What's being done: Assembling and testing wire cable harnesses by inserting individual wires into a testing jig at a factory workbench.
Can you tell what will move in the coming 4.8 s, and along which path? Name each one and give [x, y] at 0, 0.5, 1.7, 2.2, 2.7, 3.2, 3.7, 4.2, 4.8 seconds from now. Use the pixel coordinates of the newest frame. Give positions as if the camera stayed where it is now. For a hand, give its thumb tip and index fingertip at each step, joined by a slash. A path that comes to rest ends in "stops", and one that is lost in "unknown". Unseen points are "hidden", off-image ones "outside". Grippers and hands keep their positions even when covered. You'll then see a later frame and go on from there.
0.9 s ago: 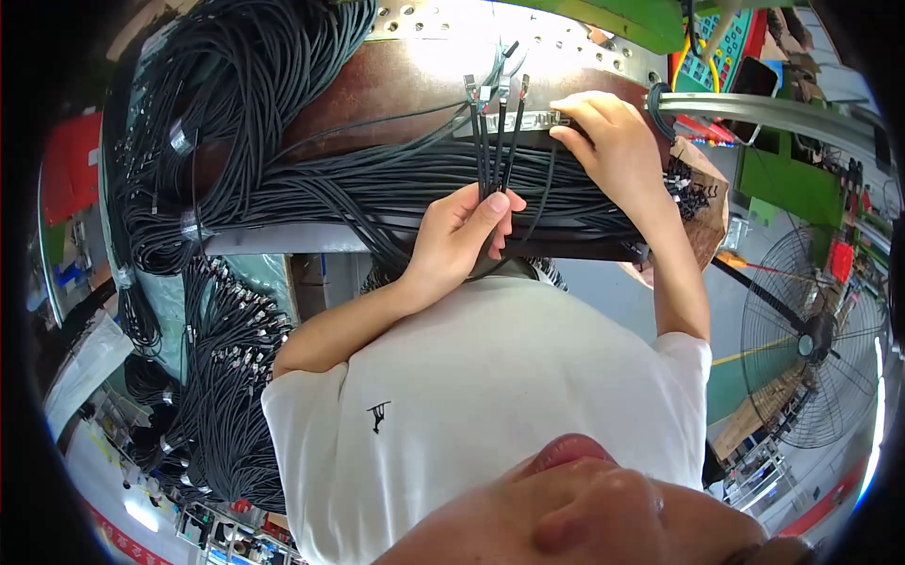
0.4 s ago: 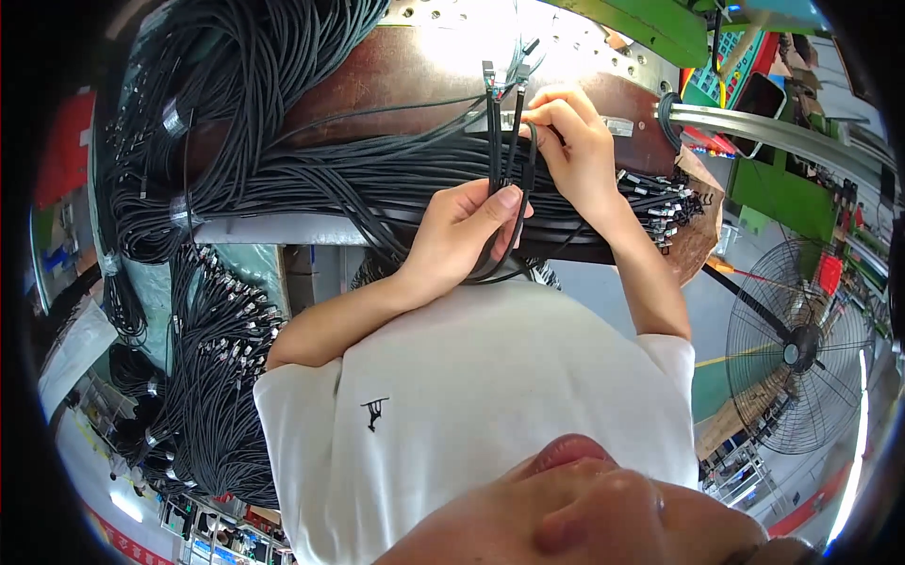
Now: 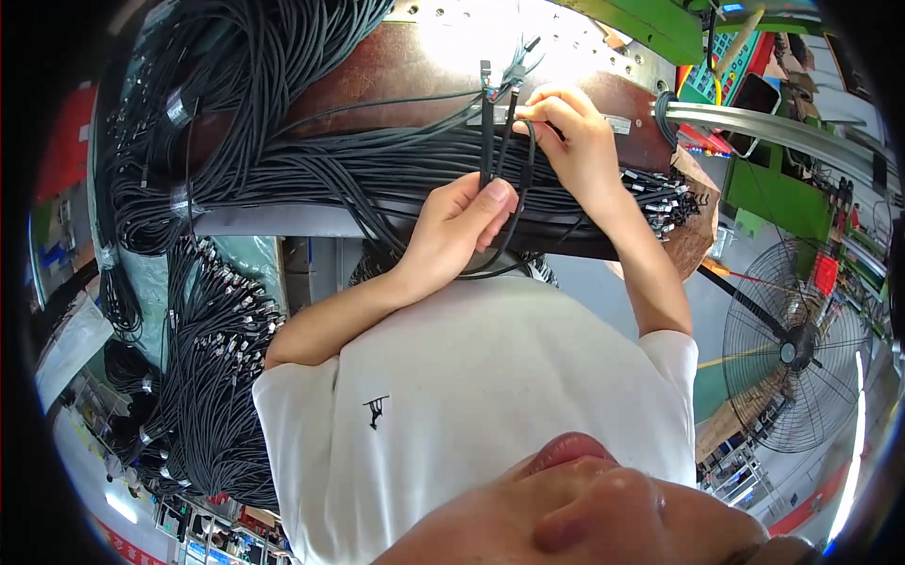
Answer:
yellow-handled cutters: [706, 79] [706, 79] [706, 79] [706, 79] [706, 79] [706, 79] [731, 210] [566, 154] [750, 168]
black cable with metal plug: [530, 164] [569, 162] stops
black cable with metal plug: [506, 133] [533, 124] [633, 150] [606, 154] [604, 163] [600, 163] stops
black cable with metal plug: [486, 121] [503, 116] [485, 116] [550, 128] [562, 132] [583, 141] [541, 137] [489, 152] [452, 124]
left hand: [507, 183]/[512, 211] [512, 159]/[527, 195] [530, 171]/[545, 198] [534, 166]/[549, 213] [530, 162]/[542, 185] [546, 166]/[562, 173] [520, 162]/[541, 123] [477, 178]/[498, 125] [447, 142]/[457, 101]
right hand: [534, 122]/[534, 112] [569, 120]/[565, 99] [584, 119]/[585, 107] [581, 127]/[583, 116] [576, 133]/[581, 122] [678, 77]/[714, 58] [706, 182]/[745, 159] [583, 167]/[565, 118] [730, 146]/[769, 128]

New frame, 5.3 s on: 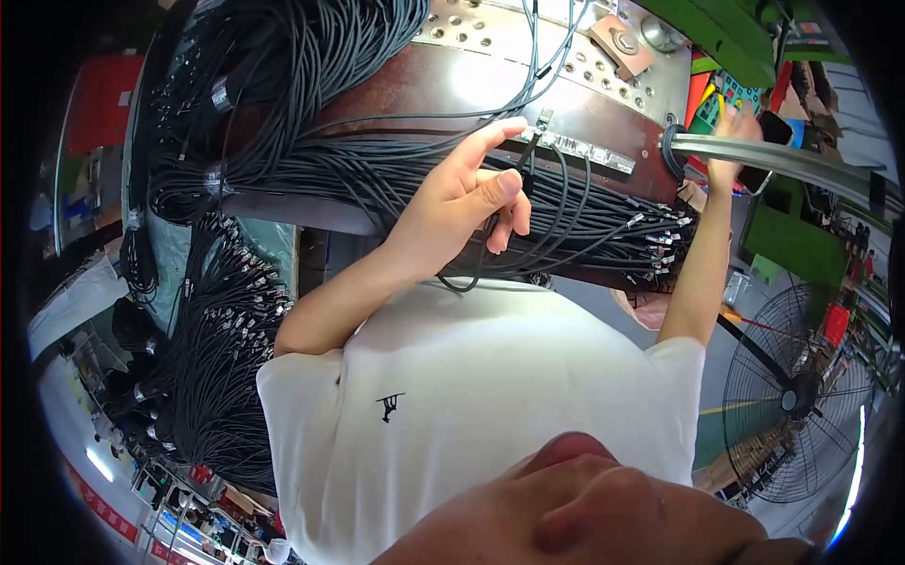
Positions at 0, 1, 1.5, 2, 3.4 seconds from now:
black cable with metal plug: [526, 155] [607, 224] [631, 187] [614, 178] [587, 203]
small bunch of black cables: [512, 106] [512, 106] [512, 106] [512, 106] [317, 124]
left hand: [523, 174]/[526, 133] [487, 229]/[482, 231] [499, 259]/[505, 250] [494, 49]/[502, 58] [216, 28]/[212, 68]
right hand: [732, 115]/[751, 112] [636, 206]/[647, 195] [606, 165]/[612, 155] [597, 163]/[608, 155] [539, 72]/[534, 41]

